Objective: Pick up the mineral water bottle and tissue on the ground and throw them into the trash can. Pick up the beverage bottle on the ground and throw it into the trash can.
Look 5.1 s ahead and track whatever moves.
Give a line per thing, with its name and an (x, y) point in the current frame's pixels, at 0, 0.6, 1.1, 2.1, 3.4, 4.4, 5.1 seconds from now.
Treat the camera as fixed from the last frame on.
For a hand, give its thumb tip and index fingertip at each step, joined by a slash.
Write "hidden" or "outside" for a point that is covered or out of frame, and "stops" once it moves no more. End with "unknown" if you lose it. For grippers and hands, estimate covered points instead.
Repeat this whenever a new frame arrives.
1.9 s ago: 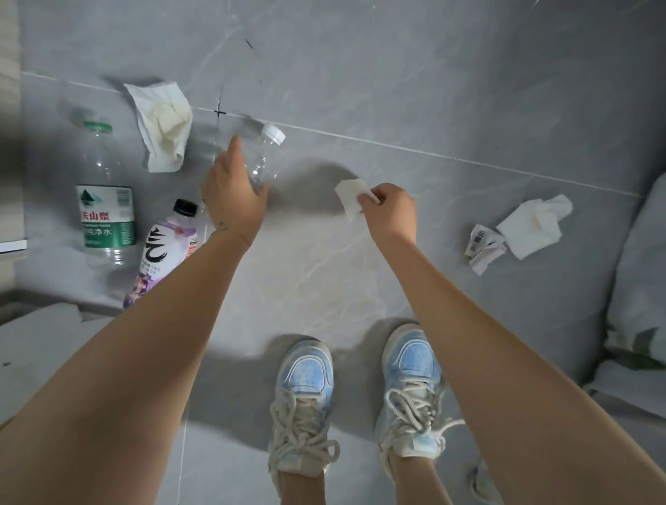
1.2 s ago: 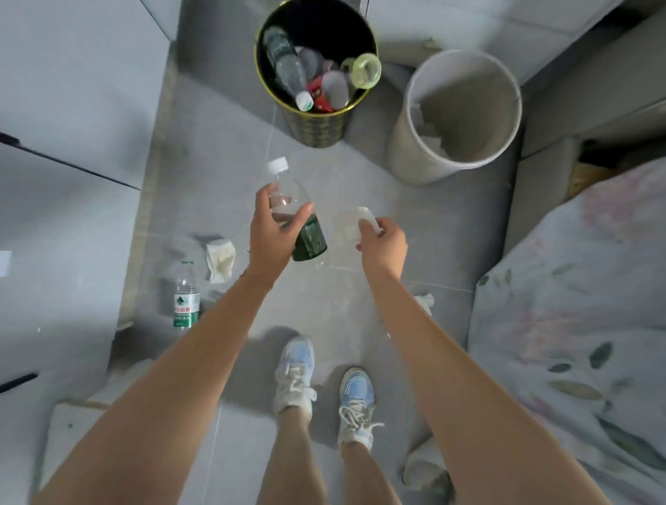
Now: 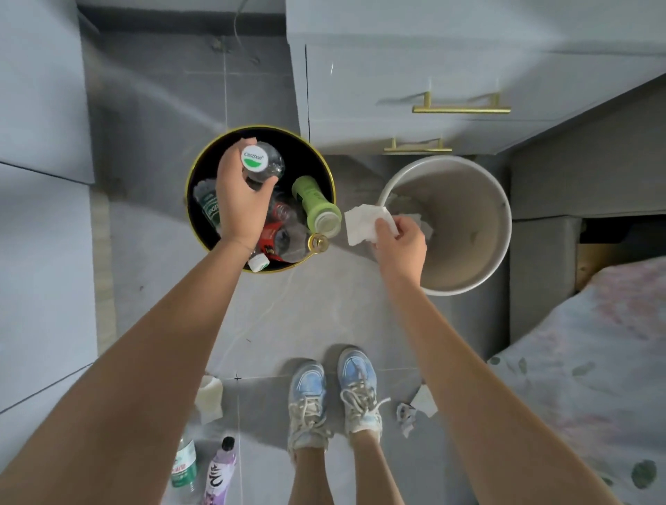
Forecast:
clear water bottle with white cap and dark green label: (262, 167) (290, 180) stops
small flat white tissue: (367, 224) (385, 232) (420, 241) (405, 237) stops
clear water bottle with green, white and red label: (184, 460) (184, 460) (184, 460) (184, 460) (184, 460) (185, 446) (187, 484)
purple and white beverage bottle with black cap: (220, 474) (220, 474) (220, 474) (220, 474) (220, 474) (231, 452) (266, 462)
left hand: (275, 178)/(252, 145) (311, 193)/(297, 161) (369, 244)/(360, 196) (343, 427)/(317, 383) (206, 485)/(178, 476) (201, 449)/(181, 453) (212, 485)/(183, 487)
right hand: (385, 225)/(383, 237) (409, 235)/(402, 242) (445, 254)/(443, 256) (385, 418)/(404, 367) (233, 449)/(238, 416) (209, 417)/(228, 400) (239, 444)/(255, 422)

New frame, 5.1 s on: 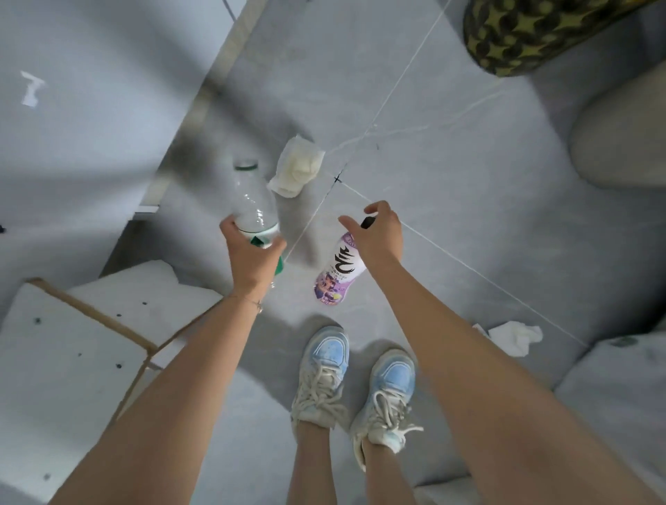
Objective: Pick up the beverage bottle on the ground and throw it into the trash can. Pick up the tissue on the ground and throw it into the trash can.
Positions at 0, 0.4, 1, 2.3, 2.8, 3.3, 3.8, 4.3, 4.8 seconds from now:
clear water bottle with green, white and red label: (256, 221) (479, 81) outside outside stops
purple and white beverage bottle with black cap: (344, 262) (554, 191) outside outside stops
large crumpled yellowish tissue: (297, 167) (297, 167) (297, 167) (297, 167) (297, 167) (297, 167) (306, 165) (409, 190) (477, 264)
left hand: (284, 238)/(250, 220) (565, 50)/(475, 30) outside outside (508, 51)/outside (299, 180)/(267, 144) (310, 185)/(290, 174) (396, 203)/(387, 205) (458, 269)/(457, 262)
right hand: (341, 215)/(364, 211) (602, 128)/(618, 135) outside outside (622, 54)/outside (362, 195)/(384, 153) (372, 219)/(394, 187) (429, 239)/(460, 218) (486, 324)/(511, 315)

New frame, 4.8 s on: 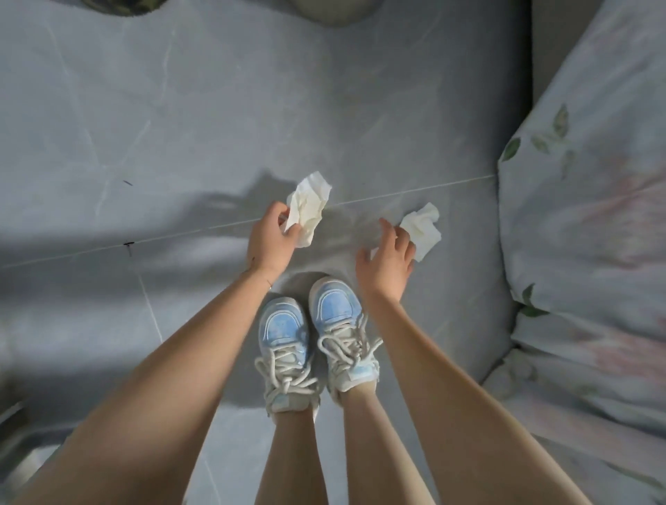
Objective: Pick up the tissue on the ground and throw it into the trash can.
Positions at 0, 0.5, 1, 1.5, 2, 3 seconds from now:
large crumpled yellowish tissue: (308, 206) (342, 213) (350, 199) (333, 118) hidden outside
white tissue with printed paper scrap: (418, 231) (411, 230) (405, 223) (392, 148) outside outside
left hand: (295, 227)/(291, 220) (324, 230)/(322, 223) (330, 215)/(331, 212) (309, 147)/(302, 141) unknown
right hand: (367, 252)/(385, 221) (384, 254)/(421, 235) (399, 238)/(400, 233) (412, 157)/(403, 155) outside outside

